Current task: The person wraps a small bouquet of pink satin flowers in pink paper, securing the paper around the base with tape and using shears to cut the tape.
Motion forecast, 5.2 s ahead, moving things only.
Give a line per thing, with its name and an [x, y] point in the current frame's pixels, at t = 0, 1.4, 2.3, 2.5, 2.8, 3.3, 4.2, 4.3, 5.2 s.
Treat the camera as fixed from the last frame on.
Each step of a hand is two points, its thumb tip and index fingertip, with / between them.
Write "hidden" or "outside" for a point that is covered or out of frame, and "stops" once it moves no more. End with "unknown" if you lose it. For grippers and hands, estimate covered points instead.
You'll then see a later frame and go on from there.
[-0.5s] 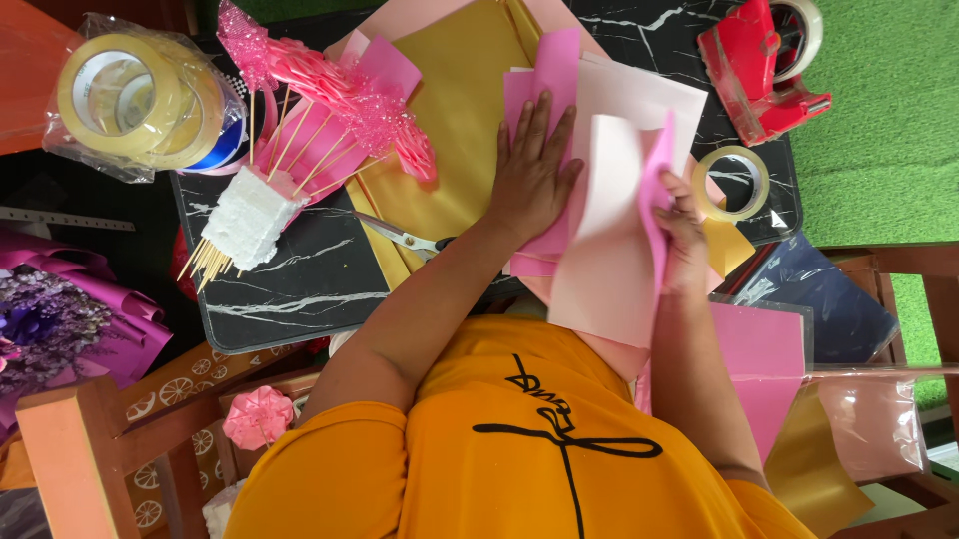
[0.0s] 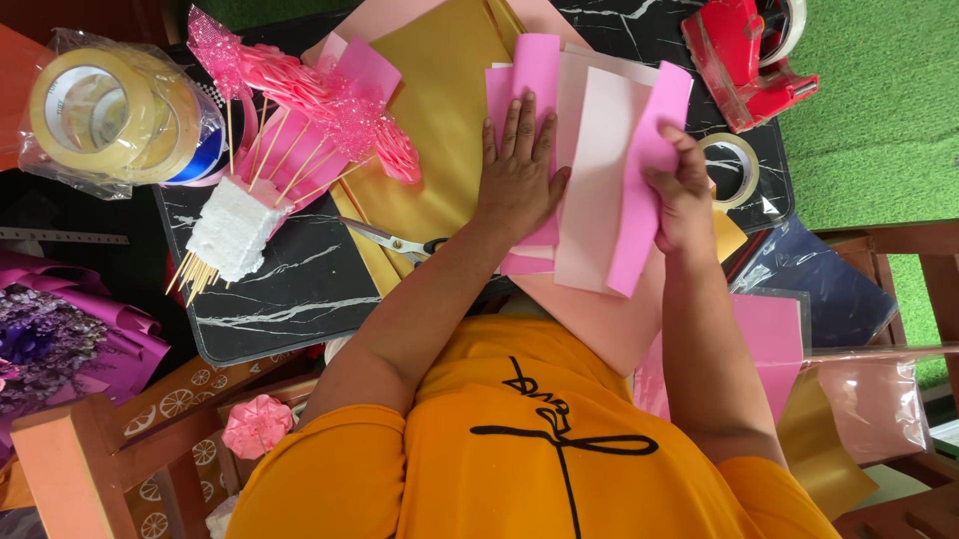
pale pink paper sheet with bright pink back: [623, 183] [613, 166] [607, 163] [633, 166] [636, 167] [636, 170] [632, 165] stops
left hand: [567, 169]/[551, 111] [557, 160]/[547, 110] [575, 194]/[552, 104] [575, 193]/[553, 104] [573, 194]/[551, 105] [571, 193]/[548, 105] [569, 200]/[535, 94] stops
right hand: [647, 170]/[668, 132] [623, 163]/[636, 117] [738, 99]/[758, 76] [812, 71]/[801, 73] [800, 68]/[794, 75] [803, 100]/[811, 106] [569, 123]/[557, 120] [555, 126]/[544, 124] [692, 82]/[705, 60]

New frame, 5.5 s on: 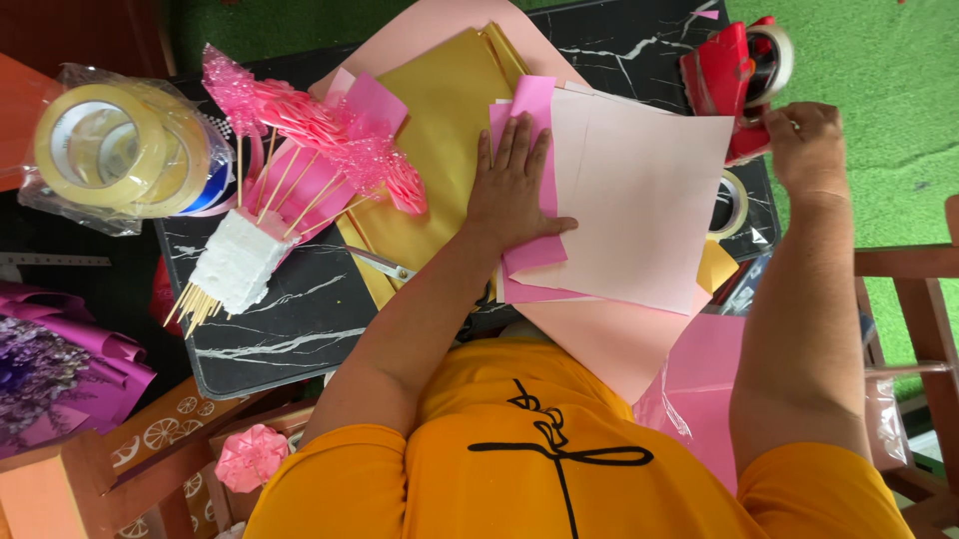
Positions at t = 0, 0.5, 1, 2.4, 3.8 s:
folded pink and white wrapping paper: [529, 181] [529, 181] [528, 182] [530, 181] [480, 163]
left hand: [575, 223]/[545, 129] [574, 223]/[545, 130] [572, 225]/[542, 131] [575, 229]/[546, 135] [573, 263]/[592, 230]
right hand: [773, 114]/[776, 113] [772, 116]/[769, 120] [775, 145]/[770, 159] [551, 157]/[570, 145] [658, 198]/[671, 158]

